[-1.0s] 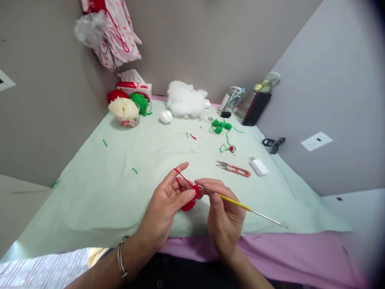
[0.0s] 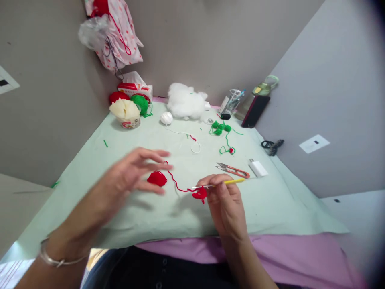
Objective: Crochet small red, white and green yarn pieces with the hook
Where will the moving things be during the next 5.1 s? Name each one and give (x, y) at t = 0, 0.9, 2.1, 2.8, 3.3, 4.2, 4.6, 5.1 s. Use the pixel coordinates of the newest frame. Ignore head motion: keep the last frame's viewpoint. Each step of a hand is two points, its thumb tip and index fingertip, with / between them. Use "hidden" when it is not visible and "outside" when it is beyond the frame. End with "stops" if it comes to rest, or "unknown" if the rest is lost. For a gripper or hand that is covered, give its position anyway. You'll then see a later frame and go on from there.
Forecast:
yellow-handled crochet hook: (231, 182) (213, 222) (240, 196) (231, 199) (228, 200) (241, 212) (233, 214) (235, 207)
small red crochet piece: (200, 193) hidden (188, 187) (192, 188) (197, 194) (193, 192) (189, 193) (190, 193)
right hand: (221, 182)/(213, 185) (199, 195)/(191, 188) (213, 189)/(203, 187) (208, 190)/(199, 186) (207, 189)/(200, 187) (210, 201)/(201, 195) (204, 202)/(194, 198) (210, 196)/(198, 194)

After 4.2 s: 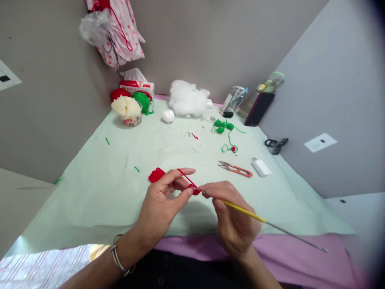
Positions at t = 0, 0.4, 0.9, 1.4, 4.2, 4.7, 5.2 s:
yellow-handled crochet hook: (244, 211) (235, 213) (238, 206) (217, 193) hidden hidden (142, 163)
small red crochet piece: (195, 190) (190, 190) (191, 191) (188, 195) hidden hidden (124, 167)
white USB charger: (261, 167) (261, 167) (261, 167) (261, 167) outside outside outside
left hand: (195, 187)/(196, 173) (191, 187)/(197, 171) (192, 188)/(194, 171) (193, 182)/(189, 188) unknown
right hand: (212, 199)/(202, 193) (206, 200)/(196, 196) (211, 194)/(200, 192) (207, 187)/(204, 176) outside outside (117, 2)/(109, 4)

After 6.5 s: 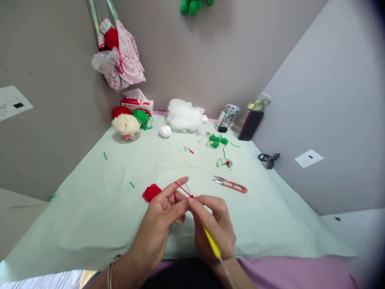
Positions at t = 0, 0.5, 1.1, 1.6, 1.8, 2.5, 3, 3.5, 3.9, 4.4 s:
yellow-handled crochet hook: (212, 242) (239, 211) (236, 202) (233, 208) (211, 240) (221, 217) (211, 203) (208, 205) (194, 201) (198, 192)
small red crochet piece: (191, 198) (186, 200) (192, 206) (194, 205) (194, 205) (191, 203) (187, 203) (199, 180) (187, 179) (186, 183)
left hand: (193, 194)/(187, 177) (189, 194)/(185, 176) (199, 203)/(197, 179) (198, 201)/(195, 182) (197, 196)/(192, 179) (198, 203)/(189, 177) (192, 191)/(188, 196) (208, 180)/(199, 182) (195, 186)/(189, 184) (193, 177)/(185, 168)
right hand: (194, 212)/(190, 203) (216, 201)/(211, 200) (220, 199)/(212, 200) (207, 200)/(201, 198) (196, 210)/(192, 201) (198, 204)/(194, 200) (191, 210)/(187, 213) (211, 168)/(205, 182) (200, 172)/(207, 181) (202, 165)/(201, 173)

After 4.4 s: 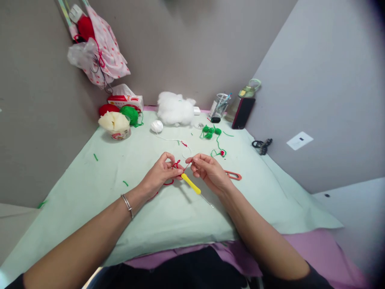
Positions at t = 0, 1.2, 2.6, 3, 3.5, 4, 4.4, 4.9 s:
yellow-handled crochet hook: (191, 184) (189, 186) (190, 187) (188, 190) stops
left hand: (185, 169)/(177, 162) (185, 171)/(181, 170) (184, 170)/(180, 170) (185, 169)/(183, 168) (184, 166)/(179, 170) (182, 166)/(180, 171) (184, 167)/(182, 173) (184, 167)/(184, 171)
right hand: (192, 157)/(192, 165) (186, 168)/(181, 171) (183, 167)/(181, 169) (182, 168)/(182, 168) (182, 169)/(184, 170) (181, 169)/(181, 171) stops

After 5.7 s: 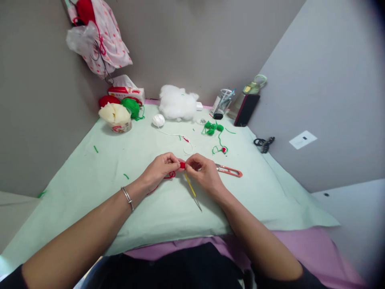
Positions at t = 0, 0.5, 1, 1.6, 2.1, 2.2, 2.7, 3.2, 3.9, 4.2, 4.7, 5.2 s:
yellow-handled crochet hook: (191, 185) (192, 183) (190, 186) (191, 179) (191, 182) (191, 182) (209, 195) (222, 174) (237, 182) (250, 180) (242, 180) (224, 184)
small red crochet piece: (182, 165) (181, 167) (180, 170) (180, 164) (180, 164) (179, 165) (183, 167) (188, 180) (218, 190) (235, 190) (227, 188) (208, 195)
small red yarn ball: hidden hidden hidden (143, 185) (143, 185) (143, 185) (143, 185) (143, 185) (143, 185) (130, 150) (118, 142) (118, 142)
orange thread snips: (229, 170) (229, 170) (229, 170) (214, 165) (190, 161) (192, 161) (212, 164) stops
left hand: (184, 165)/(177, 165) (187, 159)/(180, 164) (188, 164)/(178, 164) (185, 160)/(177, 159) (187, 163)/(178, 161) (186, 163)/(177, 160) (189, 163)/(187, 163) (194, 179)/(189, 184) (170, 163)/(171, 159) (118, 106)/(119, 106) (157, 142)/(156, 144) (196, 135)/(194, 130)
right hand: (187, 166)/(187, 169) (187, 165)/(186, 170) (198, 161)/(197, 165) (215, 162)/(208, 167) (184, 157)/(187, 173) (191, 153)/(189, 169) (194, 180)/(181, 174) (213, 167)/(196, 171) (215, 184)/(214, 185) (235, 182)/(231, 185) (226, 181)/(225, 183) (208, 188)/(207, 189)

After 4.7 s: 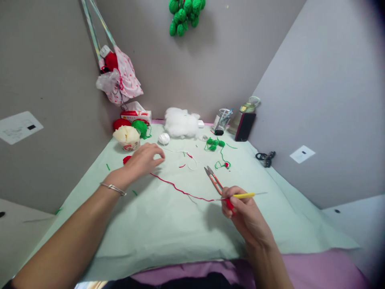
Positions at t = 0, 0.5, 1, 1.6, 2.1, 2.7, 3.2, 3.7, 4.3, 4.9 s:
yellow-handled crochet hook: (243, 196) (227, 200) (220, 191) (214, 195) (206, 203) (211, 212) (223, 209) (225, 217) (223, 263) (227, 217)
small red crochet piece: (230, 204) (212, 211) (204, 205) (202, 212) (196, 221) (204, 236) (205, 220) (197, 215) (200, 214) (193, 213)
white yarn strand: (192, 163) (194, 159) (192, 180) (186, 191) (181, 189) (196, 213) (177, 186) (186, 197) (194, 199) (186, 195)
left hand: (164, 160)/(163, 161) (198, 152)/(197, 147) (195, 181)/(192, 180) (187, 189)/(185, 192) (174, 177)/(171, 176) (187, 194)/(191, 220) (183, 189)/(183, 189) (196, 203)/(196, 203) (199, 211)/(200, 192) (197, 207)/(197, 189)
right hand: (228, 196)/(228, 199) (212, 203)/(211, 205) (202, 196)/(198, 182) (195, 205)/(191, 191) (190, 212)/(188, 211) (197, 227)/(193, 224) (201, 212)/(199, 209) (197, 209)/(199, 211) (202, 222)/(196, 214) (211, 211)/(202, 207)

